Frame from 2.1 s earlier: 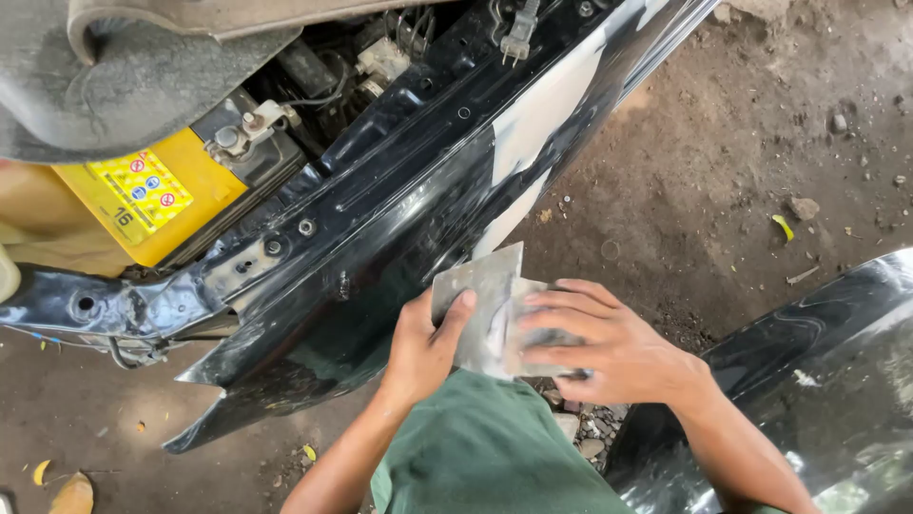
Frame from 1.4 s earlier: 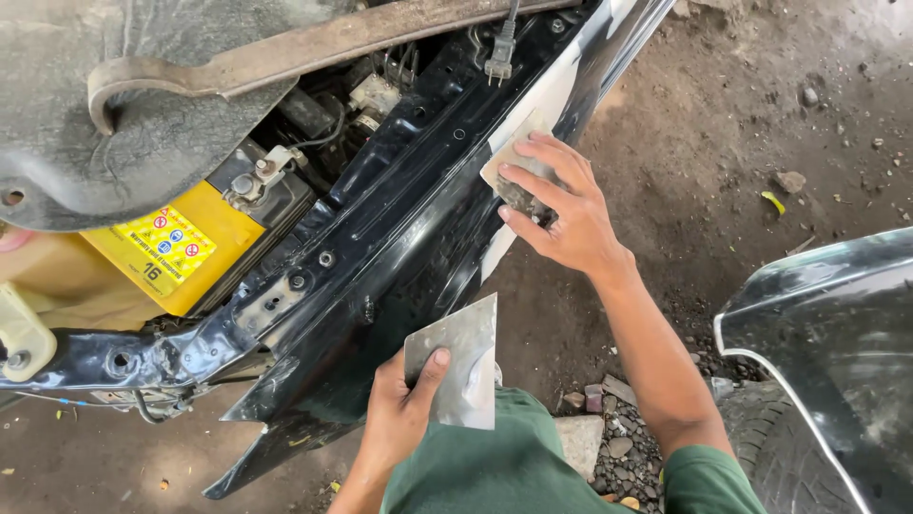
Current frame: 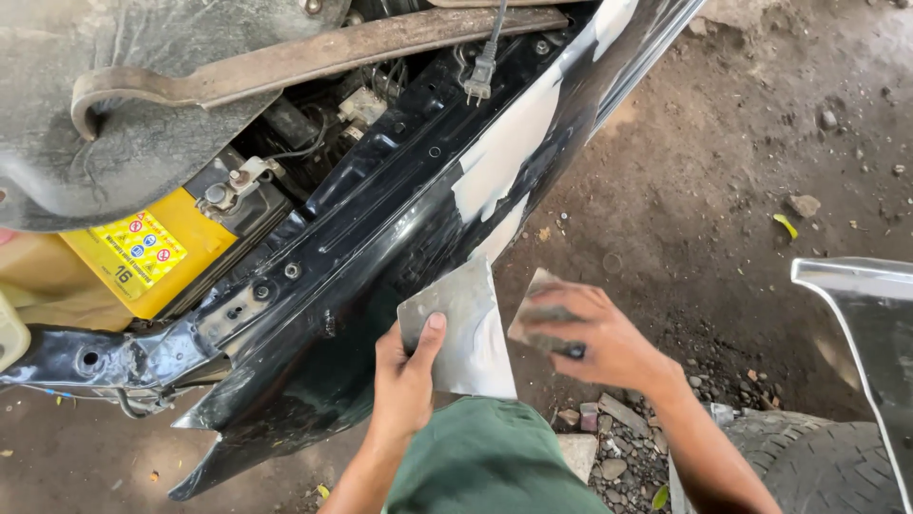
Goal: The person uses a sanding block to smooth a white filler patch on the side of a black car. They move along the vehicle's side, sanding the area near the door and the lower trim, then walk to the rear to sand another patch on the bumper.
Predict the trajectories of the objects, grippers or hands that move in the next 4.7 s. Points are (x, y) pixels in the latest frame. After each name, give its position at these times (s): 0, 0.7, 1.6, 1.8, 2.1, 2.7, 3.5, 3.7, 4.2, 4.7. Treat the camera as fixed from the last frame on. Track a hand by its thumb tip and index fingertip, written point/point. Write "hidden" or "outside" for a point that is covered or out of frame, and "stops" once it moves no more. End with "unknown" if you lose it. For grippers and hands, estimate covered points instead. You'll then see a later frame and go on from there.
large metal putty plate: (459, 331) (464, 348) (465, 343) (465, 343) (468, 341) (471, 320) (439, 367) (439, 368) (439, 367) (447, 340)
small metal filler spreader: (549, 314) (548, 225) (537, 165) (530, 194) (534, 205) (558, 316) (509, 186) (510, 182) (501, 225) (539, 306)
left hand: (437, 319)/(448, 310) (449, 339)/(451, 333) (451, 332)/(451, 326) (452, 331)/(452, 323) (456, 329)/(452, 314) (452, 310)/(454, 298) (427, 357)/(426, 343) (425, 358)/(426, 344) (427, 358)/(430, 349) (431, 333)/(422, 306)
right hand: (549, 362)/(526, 332) (534, 270)/(531, 234) (515, 195)/(523, 158) (506, 221)/(514, 185) (525, 241)/(515, 207) (566, 367)/(539, 342) (492, 227)/(493, 186) (493, 219)/(496, 177) (480, 252)/(485, 217) (528, 352)/(518, 311)

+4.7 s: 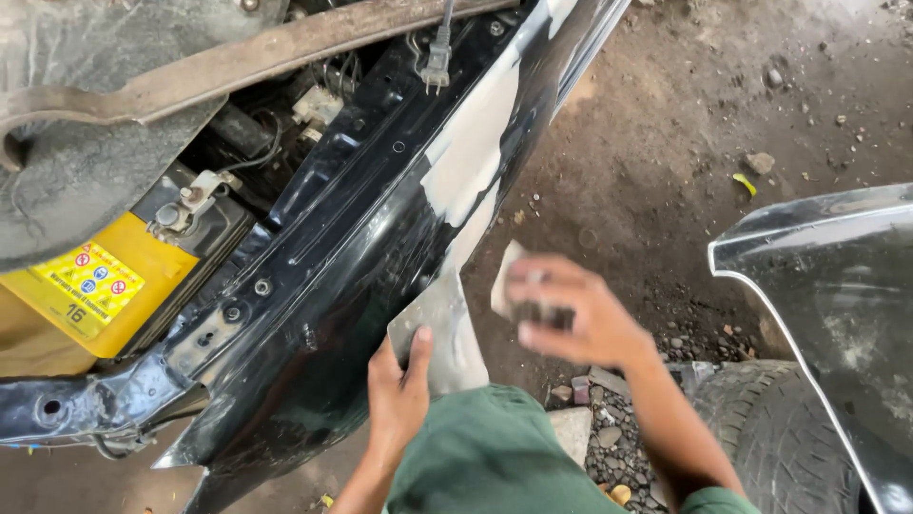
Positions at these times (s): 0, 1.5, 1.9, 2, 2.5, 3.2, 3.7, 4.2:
large metal putty plate: (439, 336) (451, 330) (451, 329) (450, 329) (475, 297) (482, 315) (479, 308) (474, 316)
small metal filler spreader: (528, 290) (514, 122) (511, 166) (506, 179) (534, 298) (537, 99) (524, 170) (548, 309)
left hand: (423, 330)/(410, 303) (439, 321)/(439, 313) (439, 320)/(437, 312) (437, 321)/(437, 313) (458, 297)/(444, 275) (470, 310)/(469, 303) (468, 303)/(464, 295) (451, 311)/(457, 300)
right hand: (523, 337)/(508, 298) (496, 166)/(499, 123) (489, 201)/(493, 162) (489, 214)/(489, 177) (544, 346)/(528, 317) (519, 141)/(526, 90) (518, 202)/(510, 164) (562, 362)/(539, 328)

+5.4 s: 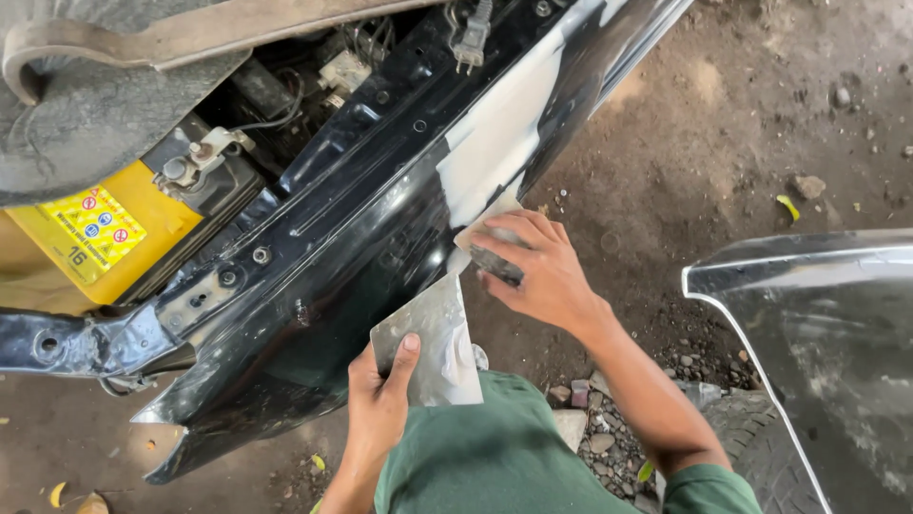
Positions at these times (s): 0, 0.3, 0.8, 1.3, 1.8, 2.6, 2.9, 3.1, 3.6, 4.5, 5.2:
large metal putty plate: (428, 343) (446, 321) (443, 326) (494, 310) (425, 378) (354, 429) (346, 421) (341, 420) (353, 422) (353, 433) (424, 398)
small metal filler spreader: (494, 241) (525, 330) (555, 266) (522, 354) (504, 380) (359, 353) (353, 341) (345, 341) (364, 342) (364, 353) (435, 320)
left hand: (411, 338)/(419, 330) (428, 317)/(430, 302) (430, 322)/(431, 305) (482, 331)/(477, 300) (410, 371)/(417, 369) (336, 433)/(338, 411) (314, 421)/(314, 405) (307, 424)/(308, 409) (323, 423)/(338, 412) (328, 433)/(337, 418) (395, 392)/(401, 382)
right hand: (485, 279)/(474, 239) (524, 387)/(511, 347) (544, 304)/(536, 266) (521, 390)/(499, 364) (502, 418)/(485, 381) (489, 206)/(526, 185) (478, 220)/(517, 197) (522, 167)/(551, 149) (390, 314)/(454, 287) (431, 293)/(476, 260) (459, 288)/(476, 246)

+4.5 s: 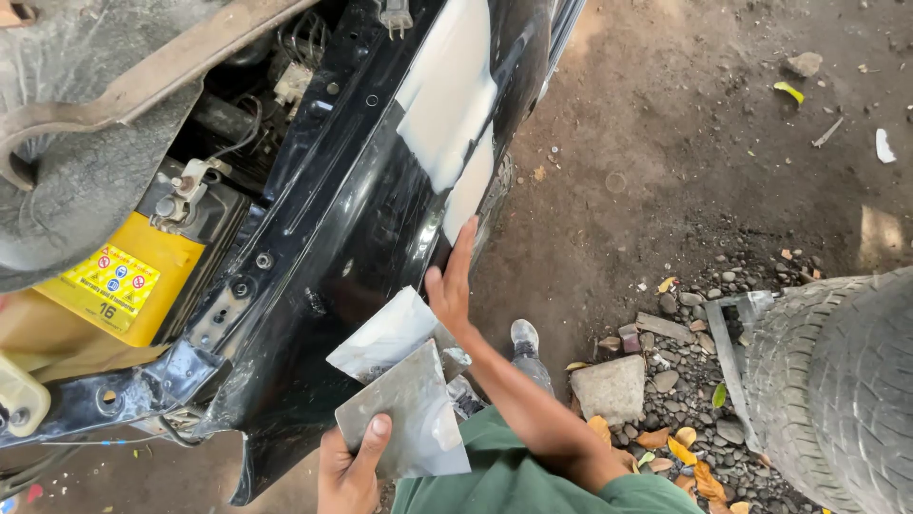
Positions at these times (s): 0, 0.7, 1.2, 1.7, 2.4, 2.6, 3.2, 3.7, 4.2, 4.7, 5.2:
large metal putty plate: (405, 415) (463, 367) (600, 235) (567, 132) (551, 123) (561, 127) (577, 115) (575, 106) (574, 105) (559, 110) (559, 134)
small metal filler spreader: (394, 340) (452, 292) (618, 144) (652, 96) outside outside outside outside outside outside outside
left hand: (381, 420)/(387, 406) (434, 368)/(438, 360) (580, 215)/(590, 224) (554, 116)/(555, 122) (537, 110)/(524, 102) (548, 117)/(550, 143) (565, 103)/(565, 123) (562, 94)/(560, 111) (563, 90)/(555, 98) (546, 97)/(533, 93) (548, 122)/(546, 130)
right hand: (438, 266)/(472, 223) (464, 254)/(469, 210) (665, 120)/(611, 122) (679, 132)/(656, 113) outside outside outside outside outside outside outside

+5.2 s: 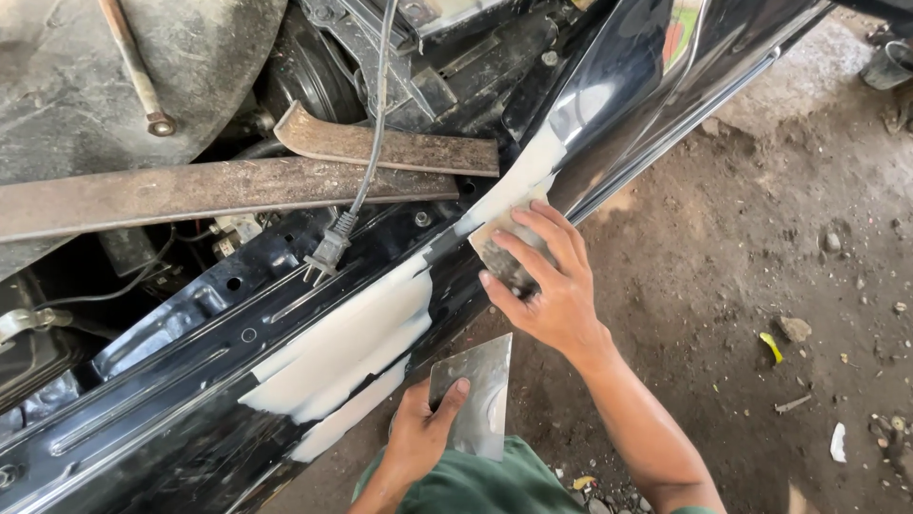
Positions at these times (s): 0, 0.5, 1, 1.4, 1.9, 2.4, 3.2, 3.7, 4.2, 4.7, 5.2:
large metal putty plate: (472, 395) (472, 358) (482, 356) (484, 407) (481, 417) (484, 398) (489, 393) (479, 395) (476, 408) (466, 428) (486, 357)
small metal filler spreader: (514, 246) (544, 360) (543, 369) (527, 249) (545, 250) (543, 238) (555, 181) (539, 241) (523, 222) (516, 261) (559, 372)
left hand: (464, 383)/(467, 377) (455, 355)/(464, 354) (474, 348)/(473, 341) (475, 393)/(477, 398) (472, 398)/(473, 392) (477, 384)/(477, 390) (481, 381)/(480, 380) (471, 381)/(472, 383) (466, 395)/(467, 397) (456, 411)/(458, 417) (466, 353)/(476, 349)
right hand: (489, 275)/(496, 240) (546, 397)/(534, 356) (565, 410)/(542, 397) (499, 287)/(502, 252) (520, 289)/(523, 257) (523, 268)/(527, 235) (543, 230)/(539, 188) (514, 265)/(526, 233) (510, 266)/(506, 224) (486, 288)/(495, 255) (558, 413)/(552, 369)

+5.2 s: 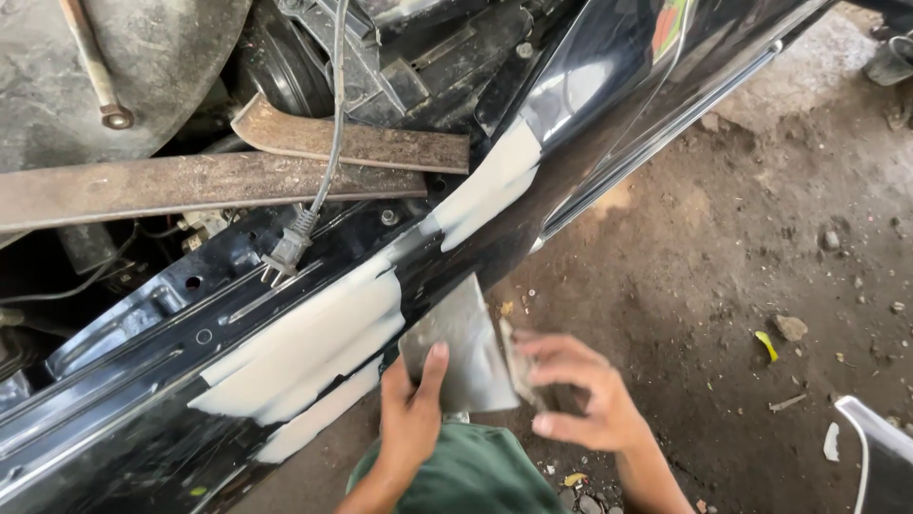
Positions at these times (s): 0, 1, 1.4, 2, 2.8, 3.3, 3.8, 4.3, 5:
large metal putty plate: (459, 353) (510, 349) (493, 349) (496, 328) (627, 236) (600, 269) (590, 229) (564, 271) (545, 272)
small metal filler spreader: (531, 368) (588, 329) (543, 122) (543, 229) (637, 304) (677, 246) (662, 221) outside outside
left hand: (438, 349)/(451, 344) (482, 331)/(496, 328) (484, 339)/(484, 324) (483, 324)/(480, 312) (628, 259)/(617, 234) (581, 256)/(582, 253) (580, 219)/(578, 219) (558, 257)/(552, 257) (541, 257)/(535, 252)
right hand: (529, 410)/(523, 365) (589, 368)/(567, 330) (532, 173)/(532, 108) (534, 258)/(536, 216) (629, 322)/(612, 292) (677, 284)/(660, 260) (689, 260)/(658, 246) outside outside

